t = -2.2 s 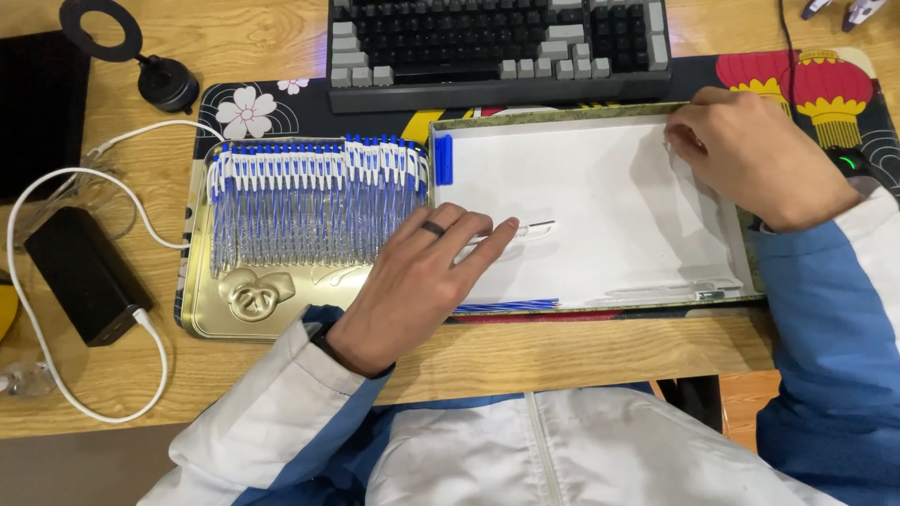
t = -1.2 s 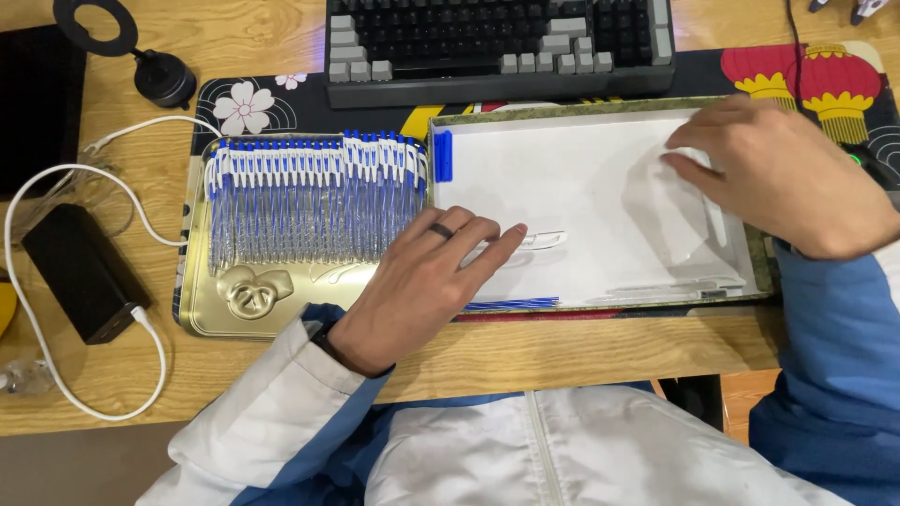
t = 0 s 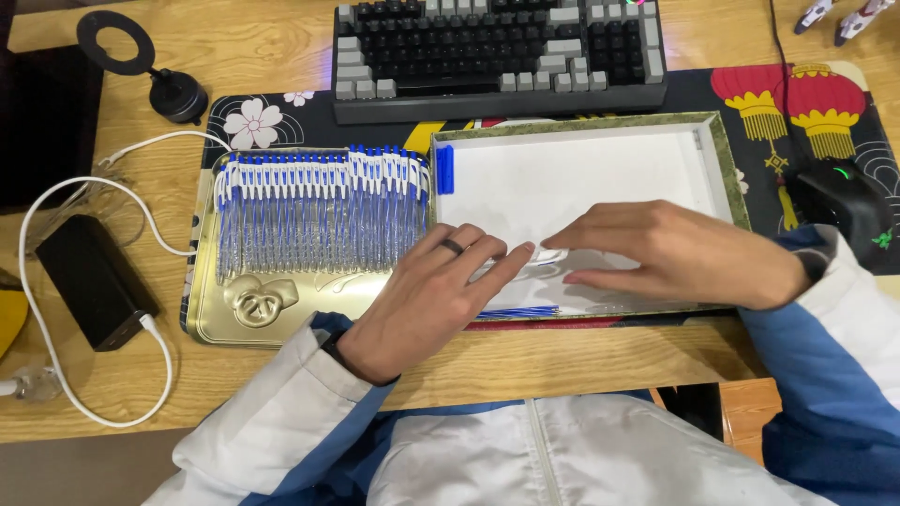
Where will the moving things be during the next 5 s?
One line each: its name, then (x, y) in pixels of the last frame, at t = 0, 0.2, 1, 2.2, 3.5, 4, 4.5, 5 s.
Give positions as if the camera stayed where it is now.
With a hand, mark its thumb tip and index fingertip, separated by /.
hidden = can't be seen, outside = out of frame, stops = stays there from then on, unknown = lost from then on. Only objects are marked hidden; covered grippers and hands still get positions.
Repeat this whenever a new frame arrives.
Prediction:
clear pen barrel with white clip: (517, 264) (535, 268) (637, 261) (654, 288) stops
clear pen barrel with white clip: (354, 205) (354, 205) (354, 205) (354, 205) (345, 178) (462, 214) (548, 292) (614, 256)
blue pen plunger: hidden hidden hidden hidden (352, 125) (449, 149) hidden hidden
left hand: (480, 260)/(525, 246) (490, 269)/(530, 252) (495, 254)/(506, 233) (340, 170)/(334, 164) (334, 178)/(335, 182) (458, 210)/(443, 220) (489, 222)/(498, 188) (489, 237)/(511, 212)
right hand: (573, 289)/(545, 254) (563, 285)/(539, 256) (656, 257)/(631, 240) (644, 271)/(635, 263) (637, 268)/(618, 239) (602, 244)/(577, 226) (563, 248)/(567, 248) (654, 227)/(580, 234)

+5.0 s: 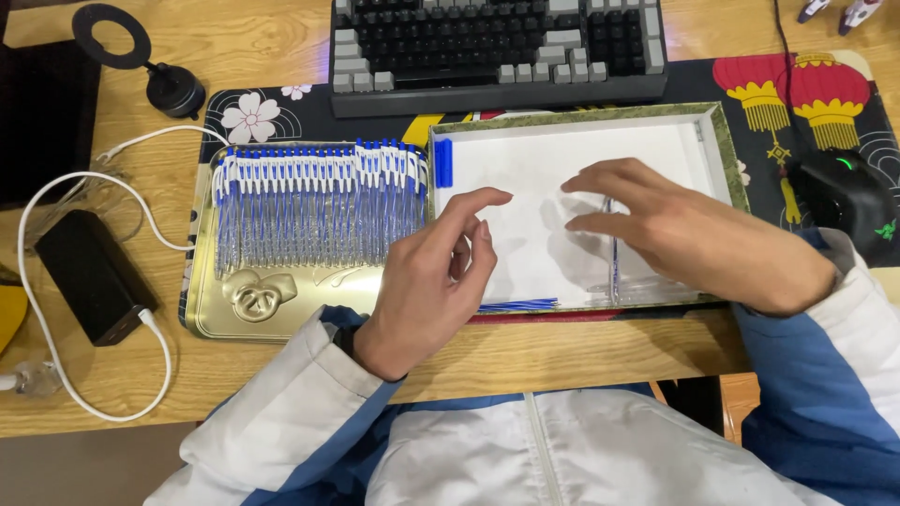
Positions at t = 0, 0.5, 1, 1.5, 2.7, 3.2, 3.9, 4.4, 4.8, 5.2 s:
clear pen barrel with white clip: (613, 250) (611, 238) (536, 247) (516, 225) (518, 226) (539, 235) (530, 241) (481, 211) stops
blue pen plunger: hidden hidden hidden (547, 177) (542, 182) (575, 190) (600, 169) (489, 174) (459, 162) (456, 164)
left hand: (486, 232)/(508, 205) (493, 240)/(514, 222) (539, 258)/(542, 226) (520, 243)/(520, 205) (517, 246)/(519, 208) (537, 256)/(545, 218) (525, 261)/(535, 220) (478, 232)/(480, 193) stops
right hand: (653, 221)/(579, 228) (633, 225)/(628, 216) (575, 249)/(553, 229) (571, 237)/(574, 235) (527, 295)/(545, 291) (592, 198)/(591, 211) (630, 139)/(606, 157) (476, 158)/(500, 185) (462, 192)/(497, 183) (460, 185)/(457, 152)

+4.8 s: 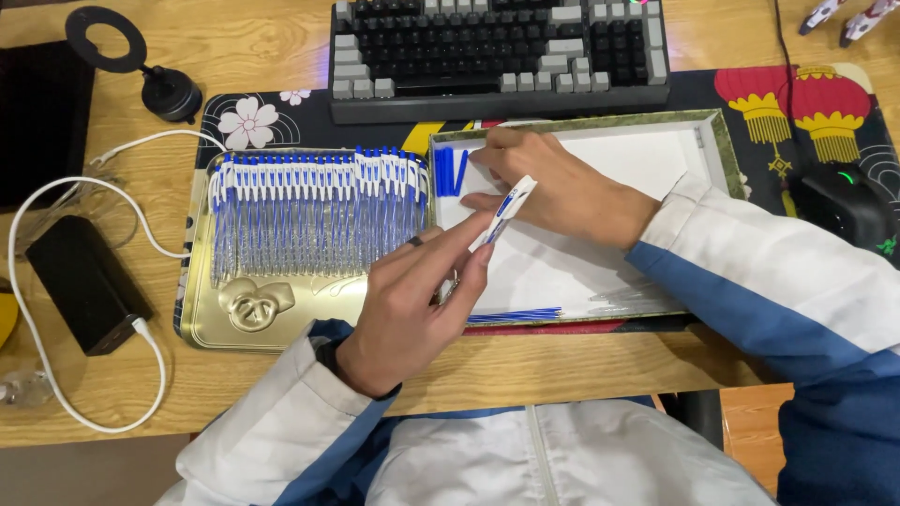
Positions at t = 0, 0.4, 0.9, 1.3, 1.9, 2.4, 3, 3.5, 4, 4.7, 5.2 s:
clear pen barrel with white clip: (489, 233) (489, 233) (489, 235) (492, 232) (502, 245) (496, 236) (476, 220) (479, 223) (473, 219) (469, 224) (457, 193)
blue pen plunger: (461, 171) (459, 174) (479, 190) (474, 177) (466, 174) (465, 173) (456, 170) (464, 171) stops
thin blue ink refill: hidden hidden hidden hidden hidden hidden hidden hidden hidden (478, 223) (561, 170)
left hand: (487, 250)/(491, 209) (487, 247)/(492, 208) (489, 250)/(493, 211) (489, 251)/(493, 210) (503, 257)/(512, 220) (494, 251)/(502, 211) (476, 235)/(482, 202) (477, 236)/(484, 204) (449, 231)/(495, 208) (463, 224)/(490, 224) (438, 199)/(459, 185)
right hand: (464, 202)/(500, 193) (462, 195)/(460, 162) (477, 193)/(504, 187) (471, 189)/(511, 196) (490, 186)/(500, 199) (462, 147)/(499, 177) (456, 194)/(491, 193) (456, 196)/(501, 193) (538, 217)/(513, 169) (526, 229)/(518, 215) (612, 176)/(611, 171)

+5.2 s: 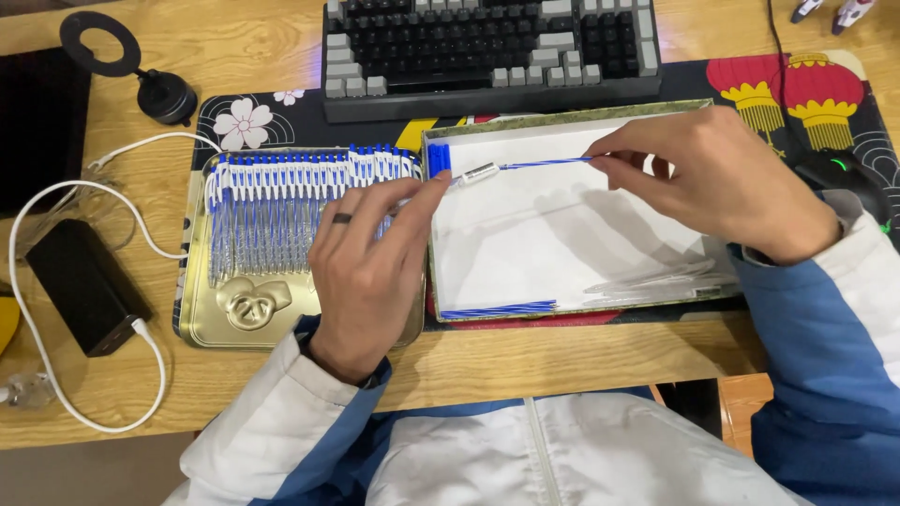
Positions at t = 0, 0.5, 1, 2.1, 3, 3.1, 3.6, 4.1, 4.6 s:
clear pen barrel with white clip: (443, 187) (449, 190) (459, 201) (484, 240) (488, 242) (489, 245) (525, 252) (633, 226) (656, 272)
thin blue ink refill: (548, 163) (522, 229) (504, 308) (514, 308) stops
small metal spring: (509, 166) (514, 162) (529, 180) (545, 235) (631, 168) (640, 161) (684, 126) stops
left hand: (424, 193)/(444, 179) (429, 198)/(444, 175) (445, 209)/(460, 187) (475, 242)/(504, 233) (459, 240)/(507, 230) (464, 243)/(509, 233) (509, 262)/(523, 240) (480, 244)/(502, 221) (441, 217)/(452, 195)
right hand: (599, 167)/(598, 163) (575, 226)/(568, 216) (526, 332)/(485, 298) (539, 254)/(520, 224) (635, 139)/(632, 127) (597, 203)/(575, 174) (553, 274)/(523, 239) (641, 237)/(641, 211) (624, 266)/(604, 248)

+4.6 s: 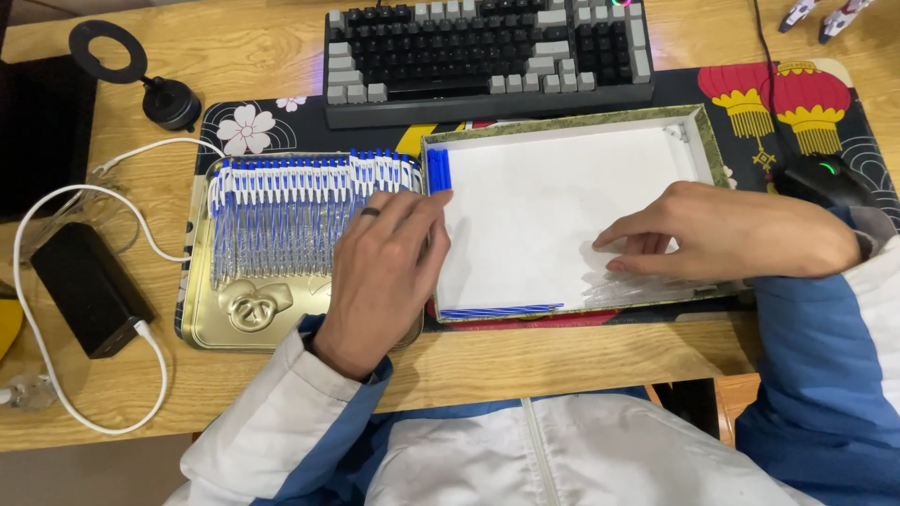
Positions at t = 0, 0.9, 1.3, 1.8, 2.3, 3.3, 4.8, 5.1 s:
clear pen barrel with white clip: (354, 194) (354, 194) (359, 201) (353, 206) (344, 219) (445, 206) (496, 241) (500, 262)
blue pen plunger: hidden (352, 154) (353, 151) (350, 160) (378, 156) (469, 143) (554, 200) (570, 239)
left hand: (439, 219)/(450, 197) (353, 206)/(350, 189) (357, 194)/(352, 174) (349, 209)/(345, 217) (350, 213)/(344, 215) (445, 209)/(442, 175) (489, 236)/(513, 208) (478, 245)/(530, 226)
right hand: (618, 268)/(599, 250) (604, 259)/(582, 241) (603, 258)/(581, 237) (601, 255)/(584, 242) (599, 256)/(580, 240) (556, 273)/(563, 273) (591, 201)/(594, 259) (571, 216)/(594, 259)

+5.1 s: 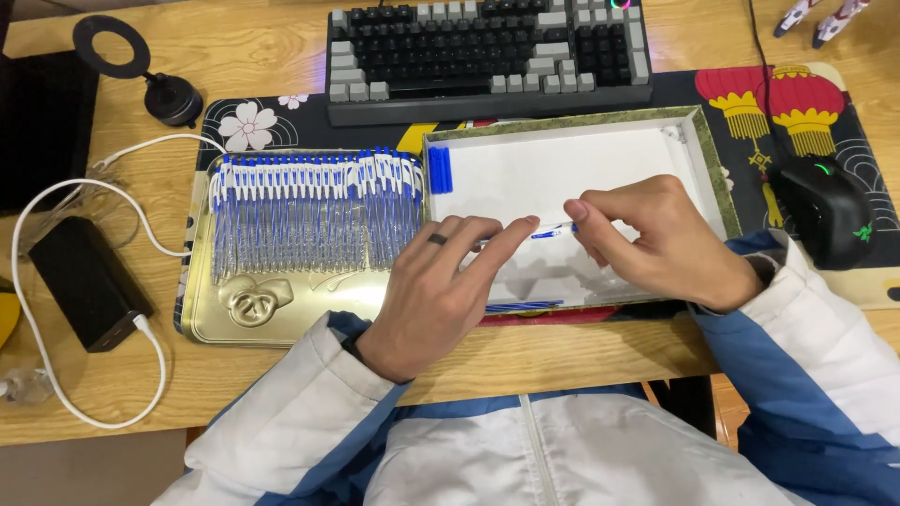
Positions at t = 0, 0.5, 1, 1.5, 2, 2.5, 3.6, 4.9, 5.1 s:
clear pen barrel with white clip: (509, 239) (499, 230) (492, 221) (489, 221) (492, 223) (488, 223) (484, 221) (473, 207) (478, 208)
blue pen plunger: (574, 226) (629, 179) (591, 200) (581, 190) stops
thin blue ink refill: hidden hidden hidden hidden hidden hidden hidden (556, 207) (525, 255)
black computer mouse with green lights: (823, 209) (823, 209) (823, 209) (827, 202) (851, 176) (819, 194) (809, 201) stops
left hand: (482, 238)/(533, 219) (472, 237)/(514, 215) (474, 229)/(504, 200) (480, 228)/(502, 203) (485, 232)/(507, 203) (483, 233)/(505, 204) (480, 232)/(501, 203) (465, 216)/(476, 189) (473, 220)/(482, 188)
right hand: (574, 210)/(596, 253) (666, 148)/(653, 197) (607, 203)/(614, 186) (790, 187)/(823, 97) (812, 154)/(824, 136) (784, 174)/(791, 135) (766, 163)/(778, 141) (571, 221)/(555, 204) (541, 272)/(529, 240)

